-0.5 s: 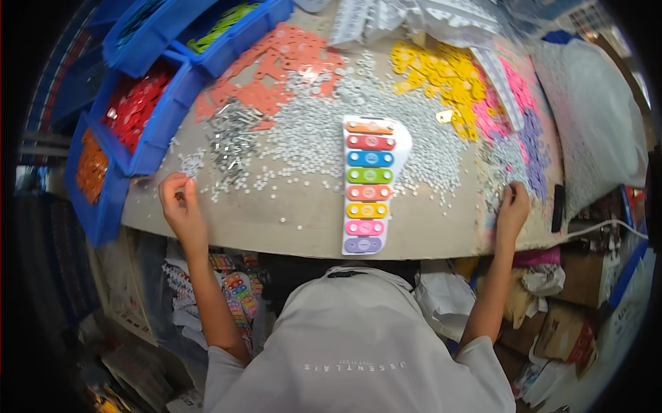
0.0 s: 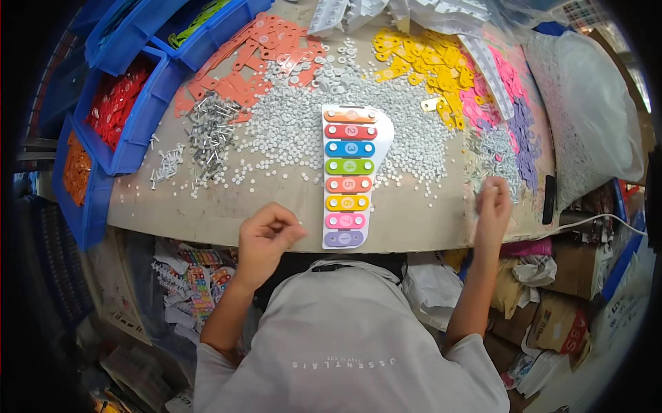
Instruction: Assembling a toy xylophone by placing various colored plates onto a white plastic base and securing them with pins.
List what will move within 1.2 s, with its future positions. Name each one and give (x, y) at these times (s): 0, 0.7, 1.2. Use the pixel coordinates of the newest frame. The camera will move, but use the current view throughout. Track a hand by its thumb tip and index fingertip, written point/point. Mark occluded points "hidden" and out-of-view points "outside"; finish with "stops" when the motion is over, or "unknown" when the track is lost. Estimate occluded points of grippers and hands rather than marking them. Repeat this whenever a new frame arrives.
toy xylophone with white base and colored plates: (350, 177) (349, 176) (365, 168)
left hand: (296, 224)/(293, 223) (332, 241)/(323, 216) (353, 234)/(339, 201)
right hand: (485, 185)/(480, 186) (366, 238)/(367, 235) (363, 232)/(361, 219)

